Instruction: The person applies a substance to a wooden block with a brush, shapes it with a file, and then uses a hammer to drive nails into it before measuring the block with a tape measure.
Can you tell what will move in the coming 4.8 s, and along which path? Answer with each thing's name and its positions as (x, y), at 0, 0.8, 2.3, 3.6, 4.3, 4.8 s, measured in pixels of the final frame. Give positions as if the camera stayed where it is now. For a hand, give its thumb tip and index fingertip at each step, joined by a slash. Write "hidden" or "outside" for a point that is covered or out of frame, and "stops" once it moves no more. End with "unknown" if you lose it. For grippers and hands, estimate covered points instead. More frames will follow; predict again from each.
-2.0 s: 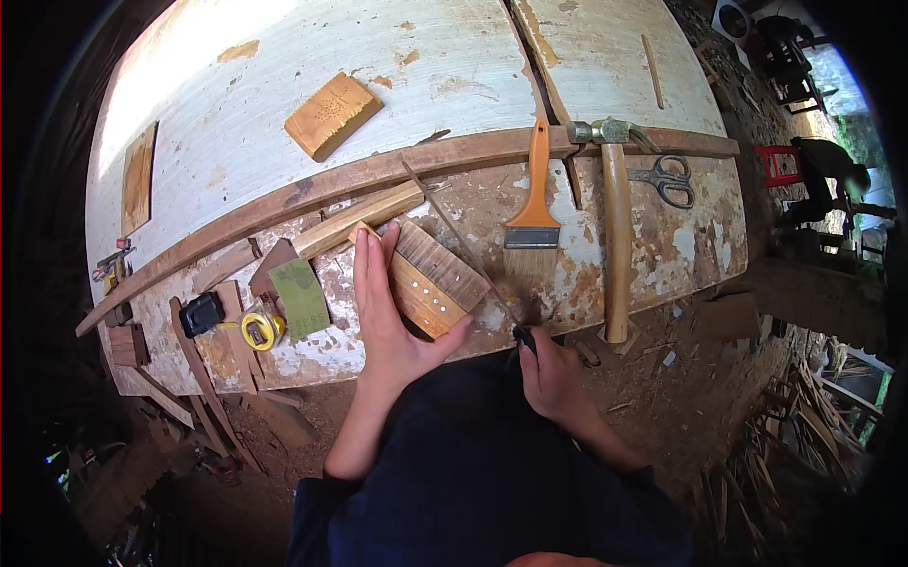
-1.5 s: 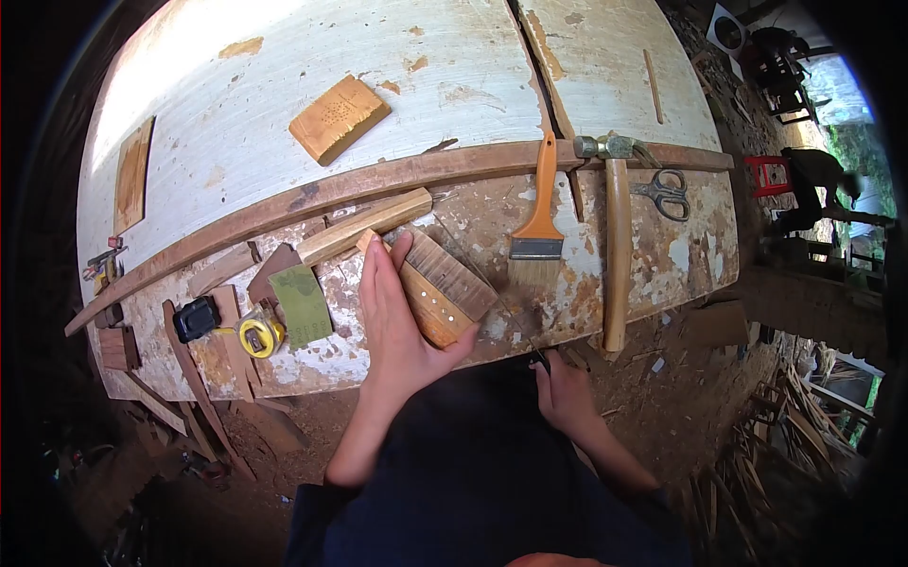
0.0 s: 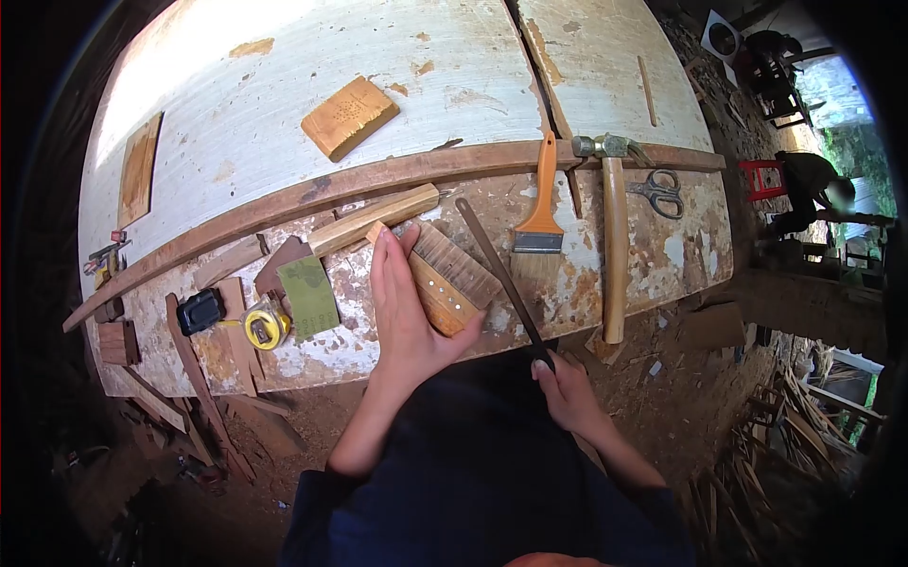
wooden block assembly with nailed strip: (445, 281) (444, 282) (446, 276) (467, 293) stops
long metal blade file with black wrapped handle: (508, 288) (495, 245) (478, 255) (492, 292) (464, 272) (482, 289)
left hand: (476, 311)/(391, 230) (472, 312)/(388, 234) (473, 306)/(393, 227) (486, 324)/(409, 239) (492, 323)/(411, 237) (489, 328)/(417, 239)
right hand: (535, 363)/(534, 357) (521, 339)/(517, 344) (517, 345)/(515, 341) (536, 377)/(541, 372) (517, 360)/(527, 352) (528, 374)/(534, 369)

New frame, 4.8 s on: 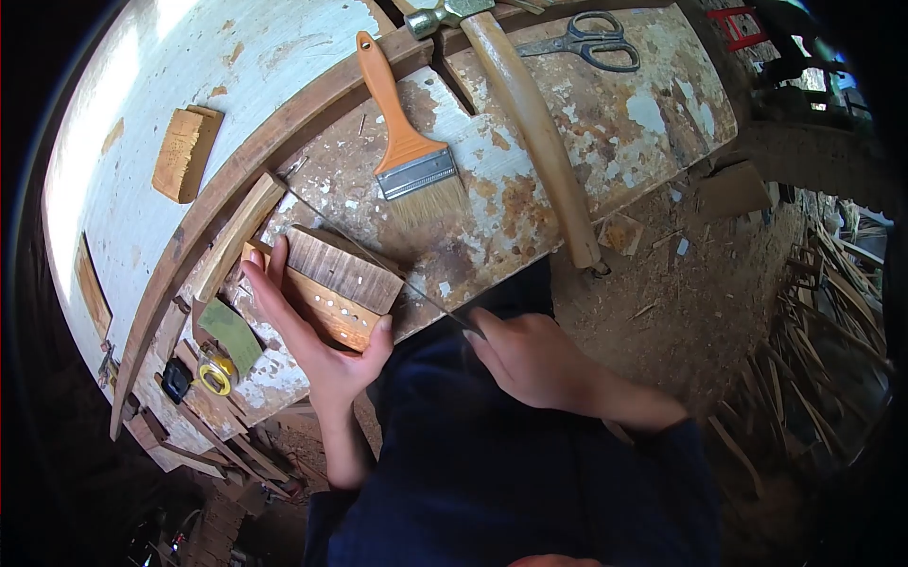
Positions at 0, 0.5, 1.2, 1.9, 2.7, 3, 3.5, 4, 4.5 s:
wooden block assembly with nailed strip: (333, 288) (327, 292) (326, 295) (311, 280) (280, 313) (291, 315) (292, 300) (288, 294) (284, 290)
long metal blade file with black wrapped handle: (377, 258) (407, 254) (418, 193) (386, 221) (360, 186) (346, 207) (319, 244) (341, 193) (320, 176)
left hand: (386, 311)/(241, 261) (382, 312)/(237, 261) (379, 312)/(232, 271) (368, 303)/(231, 255) (362, 341)/(192, 324) (344, 347)/(212, 310) (330, 326)/(222, 266) (342, 315)/(237, 232) (332, 295)/(272, 256)
right hand: (470, 343)/(479, 333) (486, 343)/(492, 338) (479, 325)/(484, 324) (465, 316)/(462, 313) (451, 291)/(432, 287) (440, 308)/(425, 308) (418, 323)/(422, 315) (426, 295)/(427, 286) (407, 277)/(412, 274)

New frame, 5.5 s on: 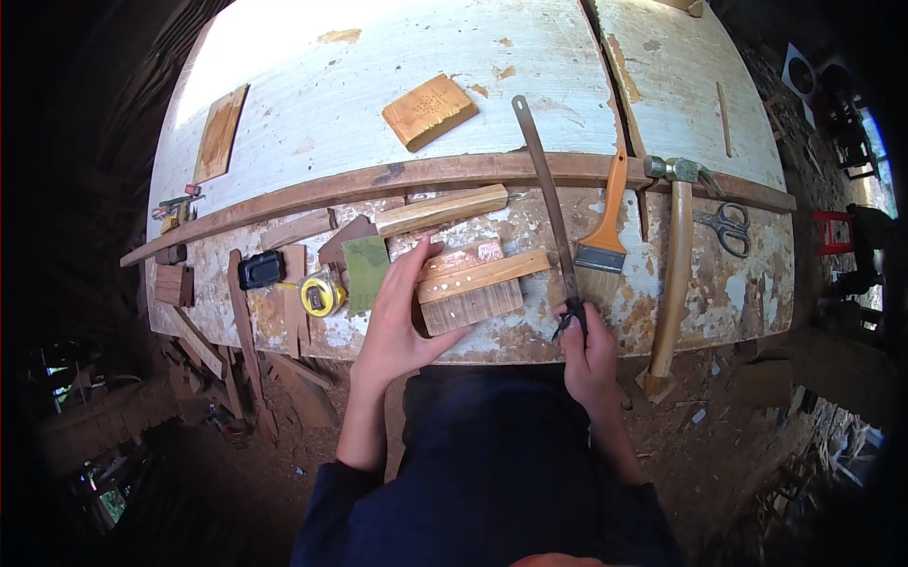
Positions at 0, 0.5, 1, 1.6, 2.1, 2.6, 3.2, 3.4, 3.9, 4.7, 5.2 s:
wooden block assembly with nailed strip: (468, 283) (454, 274) (450, 287) (488, 263) (485, 278) (489, 281) (488, 285) (490, 287) (482, 286) (457, 284) (463, 282)
long metal blade file with black wrapped handle: (553, 213) (567, 205) (491, 244) (536, 207) (527, 238) (531, 248) (553, 259) (589, 215) (533, 216) (543, 224) (543, 224)
left hand: (469, 334)/(429, 235) (441, 300)/(372, 237) (457, 312)/(375, 251) (487, 307)/(473, 238) (508, 306)/(453, 219) (507, 307)/(424, 210) (509, 319)/(443, 222) (507, 321)/(446, 224) (485, 269)/(456, 195) (455, 321)/(392, 229) (496, 336)/(393, 238)
right hand: (569, 320)/(557, 312) (568, 316)/(549, 316) (521, 352)/(512, 354) (541, 308)/(526, 314) (564, 344)/(565, 334) (567, 349)/(571, 337) (577, 352)/(581, 341) (586, 331)/(590, 319) (527, 295)/(544, 242) (516, 302)/(514, 269) (659, 296)/(685, 277)

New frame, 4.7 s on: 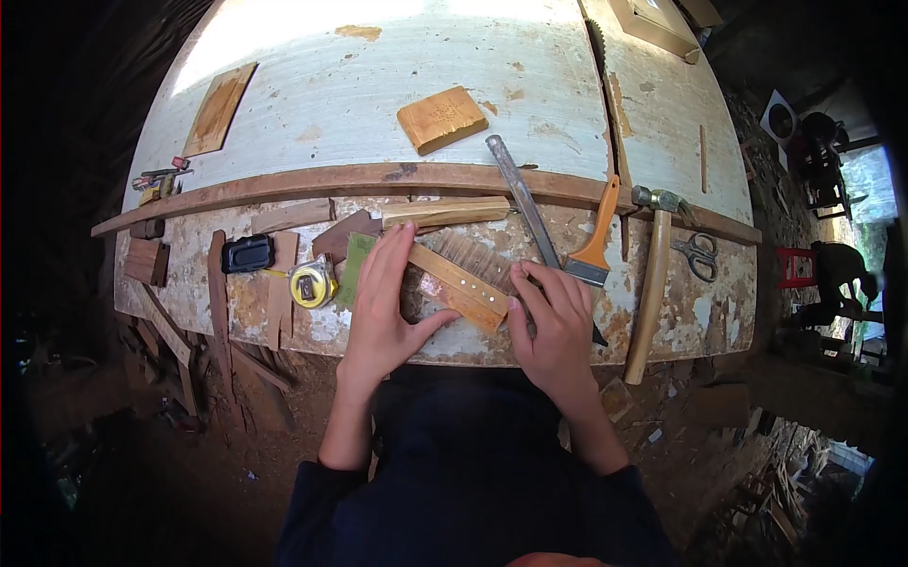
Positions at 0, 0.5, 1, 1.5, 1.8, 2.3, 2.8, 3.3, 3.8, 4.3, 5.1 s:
wooden block assembly with nailed strip: (464, 282) (471, 280) (467, 281) (468, 279) (470, 277) (471, 277) (476, 274) (477, 265) (477, 266) (477, 267) (486, 285)
claw hammer with wooden handle: (655, 272) (656, 268) (669, 322) (662, 324) (694, 304) (723, 322) (635, 294) (617, 314) (574, 302) (623, 292) (648, 292)
left hand: (453, 319)/(411, 222) (492, 336)/(413, 230) (490, 338)/(392, 227) (491, 339)/(383, 229) (492, 336)/(390, 227) (493, 336)/(395, 227) (459, 320)/(424, 227) (476, 303)/(406, 215) (480, 307)/(407, 217) (481, 304)/(405, 215) (478, 341)/(461, 257)
right hand: (517, 304)/(518, 272) (635, 310)/(659, 295) (623, 356)/(628, 327) (608, 353)/(642, 315) (647, 346)/(676, 317) (661, 354)/(675, 335) (625, 344)/(643, 313) (595, 347)/(623, 312) (581, 346)/(603, 306) (620, 325)/(641, 291) (622, 341)/(648, 309)

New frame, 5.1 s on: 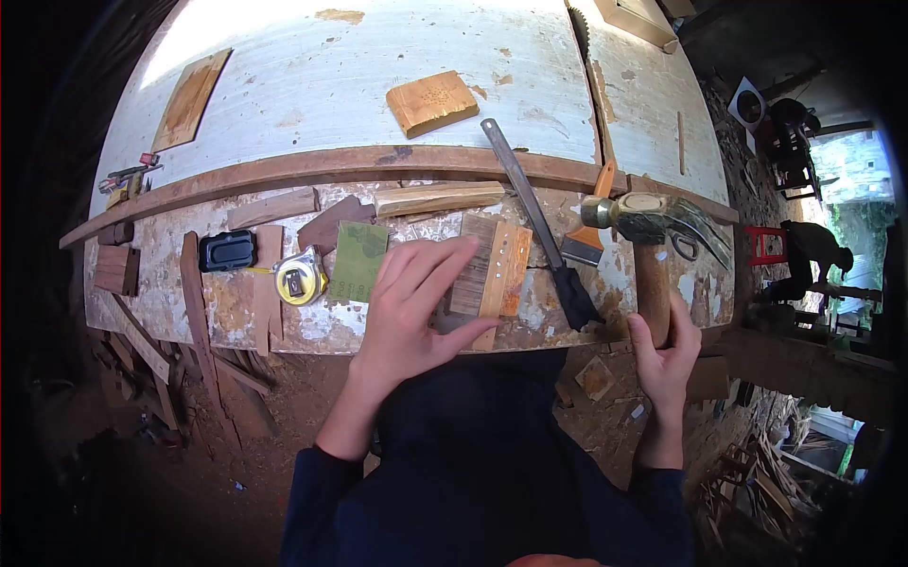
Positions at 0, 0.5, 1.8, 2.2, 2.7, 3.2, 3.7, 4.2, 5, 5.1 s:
wooden block assembly with nailed strip: (491, 269) (495, 258) (503, 253) (512, 264) stops
claw hammer with wooden handle: (650, 269) (632, 292) (675, 277) (662, 270) (666, 280) stops
green sandpaper piece: (359, 261) (359, 261) (359, 261) (359, 261) (359, 261) (359, 261) (359, 261) (359, 255) (380, 260) (378, 267)
left hand: (490, 326)/(475, 240) (514, 324)/(481, 205) (530, 316)/(492, 227) (501, 308)/(488, 205) (499, 304)/(482, 210) (421, 264)/(415, 293) (371, 257)/(393, 288) (373, 259)/(363, 249) (382, 260)/(341, 209) (336, 253)/(301, 215)
right hand: (629, 317)/(650, 286) (624, 327)/(648, 294) (673, 295)/(693, 286) (674, 291)/(687, 286) (569, 267)/(590, 270) (572, 280)/(592, 281) stops

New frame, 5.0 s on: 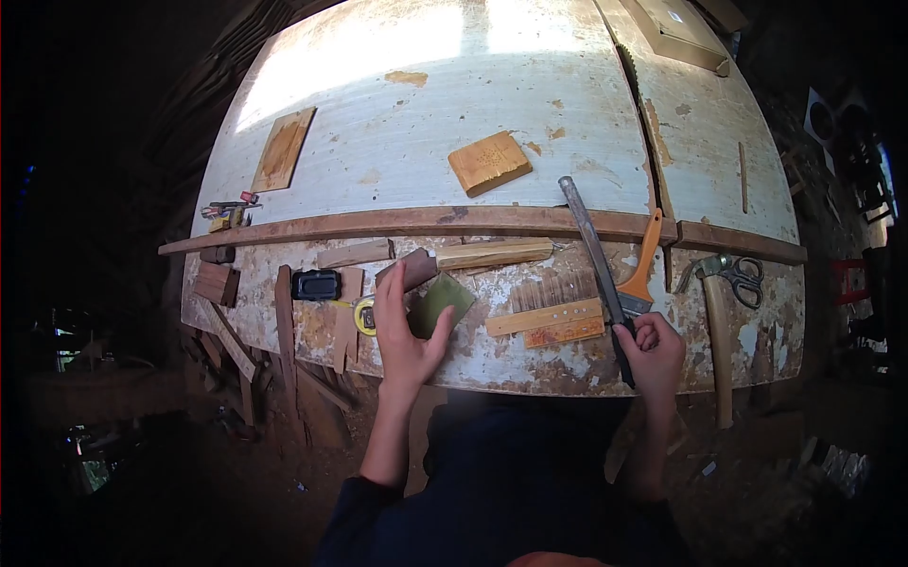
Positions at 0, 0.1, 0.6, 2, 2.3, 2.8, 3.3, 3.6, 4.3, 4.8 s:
wooden block assembly with nailed strip: (555, 312) (555, 312) (555, 312) (555, 312) (555, 312) (556, 312) (593, 231) (601, 213) stops
yellow tape measure: (370, 316) (370, 316) (374, 319) (502, 450) (508, 467) (487, 451) (510, 450) (526, 443) (526, 429) (512, 431)
left hand: (438, 305)/(401, 263) (400, 297)/(371, 265) (395, 331)/(361, 286) (505, 471)/(538, 430) (504, 473)/(545, 445) (468, 451)/(521, 418) (498, 454)/(537, 418) (522, 445)/(548, 415) (517, 427)/(542, 404) (498, 416)/(532, 404)
right hand: (618, 330)/(636, 329) (618, 330)/(636, 330) (619, 330)/(636, 330) (718, 200)/(697, 231) (677, 170)/(651, 201) (574, 349)/(563, 271) (602, 276)/(623, 200) (602, 249)/(643, 181) (608, 256)/(645, 185) (605, 262)/(643, 189)

